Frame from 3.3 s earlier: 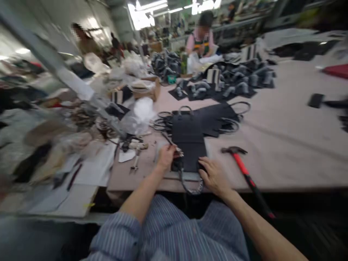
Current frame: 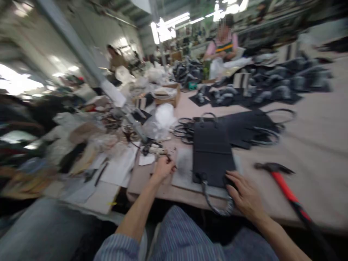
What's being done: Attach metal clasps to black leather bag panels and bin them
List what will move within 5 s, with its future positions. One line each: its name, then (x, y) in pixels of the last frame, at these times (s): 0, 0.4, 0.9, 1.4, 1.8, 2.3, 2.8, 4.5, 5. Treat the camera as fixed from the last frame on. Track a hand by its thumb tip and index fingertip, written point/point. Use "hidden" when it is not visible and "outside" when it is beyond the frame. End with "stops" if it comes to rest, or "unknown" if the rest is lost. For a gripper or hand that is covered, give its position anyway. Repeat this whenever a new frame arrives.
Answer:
thin dark metal punch: (171, 161) (208, 161) (212, 166) (214, 166) (216, 167) (220, 175) (218, 171) hidden hidden
left hand: (177, 164)/(176, 166) (214, 166)/(214, 168) (215, 170)/(216, 171) (216, 171)/(217, 172) (216, 172)/(218, 174) (217, 176)/(220, 177) (217, 175)/(220, 177) unknown
right hand: (215, 176)/(214, 168) (232, 186)/(227, 176) (233, 187)/(228, 176) (233, 187)/(228, 176) (233, 187)/(228, 176) (279, 195)/(284, 188) (283, 185)/(283, 198) unknown

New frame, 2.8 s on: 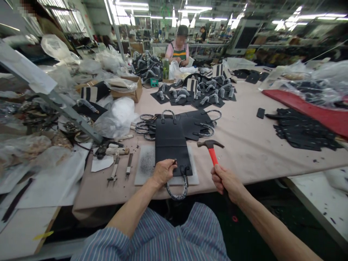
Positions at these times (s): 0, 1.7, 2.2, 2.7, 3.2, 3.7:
black leather bag panel with handles: (171, 146) (171, 146) (171, 146) (171, 146) (171, 146) (173, 155)
thin dark metal punch: (175, 162) hidden hidden (133, 153) (137, 158) hidden

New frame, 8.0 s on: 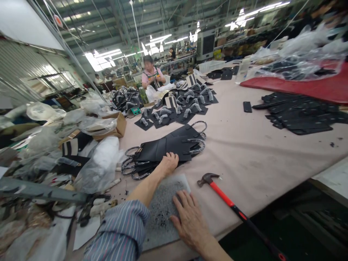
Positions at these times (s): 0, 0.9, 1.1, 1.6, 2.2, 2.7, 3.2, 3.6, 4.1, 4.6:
black leather bag panel with gold clasp: (167, 146) (190, 178) (199, 191) (157, 164) (154, 180) (160, 181) stops
wide two-prong metal punch: (102, 239) (102, 239) (102, 239) (102, 239) (102, 239) (102, 239) (103, 231) (99, 234) (163, 198) (169, 208)

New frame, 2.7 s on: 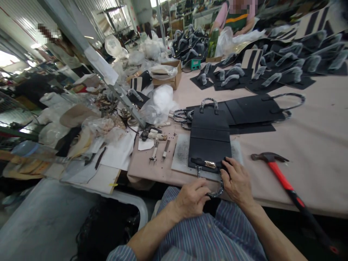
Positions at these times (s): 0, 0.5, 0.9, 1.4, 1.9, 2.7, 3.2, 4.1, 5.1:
red and black claw hammer: (288, 187) (288, 187) (288, 187) (288, 187) (288, 187) (288, 187) (288, 187) (288, 187) (297, 202)
wide two-prong metal punch: (155, 151) (156, 148) (158, 147) (217, 146) (219, 155) (219, 161) (217, 162) (223, 158) (231, 158)
left hand: (205, 193)/(208, 192) (158, 156)/(153, 156) (164, 152)/(158, 152) (229, 157)/(225, 151) (228, 162)/(228, 159) (229, 164)/(229, 162) (226, 165)/(227, 163) (228, 163)/(232, 162) (229, 165)/(235, 165)
right hand: (223, 170)/(221, 161) (225, 169)/(222, 160) (232, 171)/(231, 160) (234, 173)/(235, 161) (235, 174)/(237, 161) (235, 174)/(237, 162) (236, 174)/(237, 162) (234, 174)/(236, 162) (281, 193)/(286, 198)

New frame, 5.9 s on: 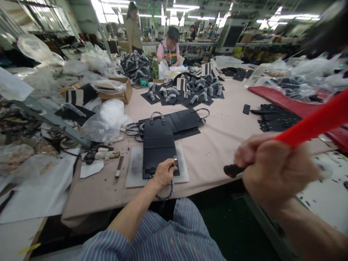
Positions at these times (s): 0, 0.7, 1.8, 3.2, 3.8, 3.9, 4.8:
wide two-prong metal punch: (176, 162) (176, 164) (133, 168) (138, 166) stops
left hand: (174, 168)/(177, 168) (175, 168)/(177, 169) (142, 170)/(142, 168) (146, 169)/(146, 167) stops

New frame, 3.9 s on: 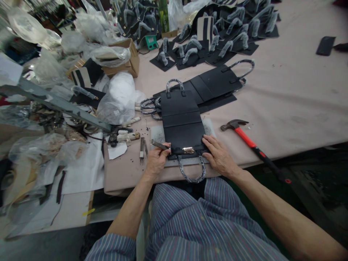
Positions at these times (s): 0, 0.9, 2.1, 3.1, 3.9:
wide two-prong metal punch: (160, 146) (159, 146) (164, 146) (170, 145) (171, 145)
right hand: (204, 152)/(201, 139) (203, 153)/(201, 138) (204, 152)/(202, 138) (225, 143)/(225, 132) (237, 139)/(239, 148)

